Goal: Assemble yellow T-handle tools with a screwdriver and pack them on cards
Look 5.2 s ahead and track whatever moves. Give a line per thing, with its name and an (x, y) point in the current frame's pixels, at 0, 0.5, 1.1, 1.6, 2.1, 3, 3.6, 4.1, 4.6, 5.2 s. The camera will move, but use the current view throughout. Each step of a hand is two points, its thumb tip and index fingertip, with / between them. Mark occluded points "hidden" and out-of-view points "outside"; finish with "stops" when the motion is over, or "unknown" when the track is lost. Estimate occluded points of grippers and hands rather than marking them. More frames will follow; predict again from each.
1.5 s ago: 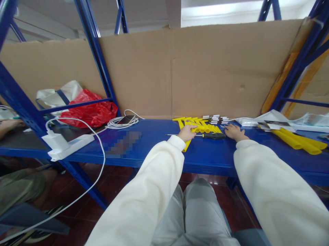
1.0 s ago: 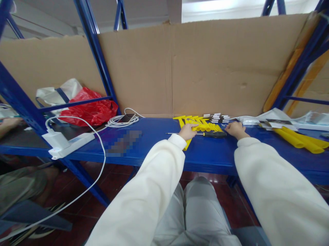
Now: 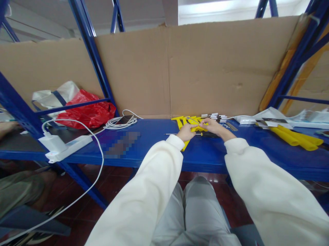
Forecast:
yellow T-handle tool: (188, 139) (188, 139) (191, 127) (193, 125) (194, 126) (190, 131) stops
left hand: (194, 133)/(200, 127) (194, 132)/(199, 125) (193, 131)/(199, 124) (190, 133)/(200, 125) (190, 131)/(200, 124) (194, 128)/(192, 114) stops
right hand: (194, 125)/(201, 126) (198, 123)/(201, 122) (199, 124)/(202, 126) (199, 126)/(201, 127) (200, 124)/(202, 126) (230, 128)/(229, 126) (227, 130)/(225, 126) (226, 130)/(224, 127) stops

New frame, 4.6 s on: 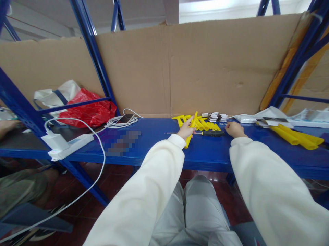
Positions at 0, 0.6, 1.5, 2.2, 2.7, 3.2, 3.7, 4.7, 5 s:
left hand: (195, 129)/(194, 115) (196, 128)/(193, 113) (197, 128)/(194, 114) (200, 132)/(198, 120) (201, 132)/(198, 121) (201, 133)/(199, 121) (203, 131)/(200, 118) stops
right hand: (227, 128)/(224, 128) (226, 130)/(223, 128) (223, 125)/(223, 123) (199, 121)/(206, 118) (199, 122)/(206, 119) (199, 122)/(206, 118) (201, 120)/(203, 117) (202, 120)/(204, 120) (200, 117)/(203, 121)

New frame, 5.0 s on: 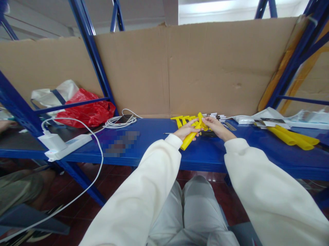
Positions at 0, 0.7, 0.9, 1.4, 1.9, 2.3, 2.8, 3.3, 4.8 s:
yellow T-handle tool: (192, 135) (186, 131) (186, 131) (185, 131) stops
black and yellow screwdriver: hidden (202, 133) (202, 134) (200, 127) (215, 120) (228, 121) (234, 119) stops
left hand: (202, 130)/(200, 117) (191, 124)/(184, 113) (190, 124)/(184, 114) (189, 124)/(183, 114) (190, 125)/(182, 115) (190, 126)/(183, 117) (192, 126)/(184, 117) (194, 127)/(184, 117) (191, 128)/(183, 118)
right hand: (198, 118)/(202, 121) (206, 135)/(210, 134) (207, 138)/(209, 134) (205, 126)/(210, 125) (225, 106)/(225, 113) (243, 110)/(241, 112) (258, 109)/(246, 110) (251, 115)/(249, 115) (257, 114)/(252, 115)

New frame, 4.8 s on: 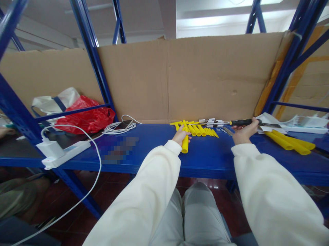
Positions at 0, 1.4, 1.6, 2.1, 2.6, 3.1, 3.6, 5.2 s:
right hand: (253, 119)/(249, 120) (252, 120)/(247, 121) (252, 121)/(247, 121) (252, 120)/(247, 121) (250, 120)/(246, 120) (250, 115)/(243, 119) (251, 117)/(244, 118) (247, 115)/(247, 121)

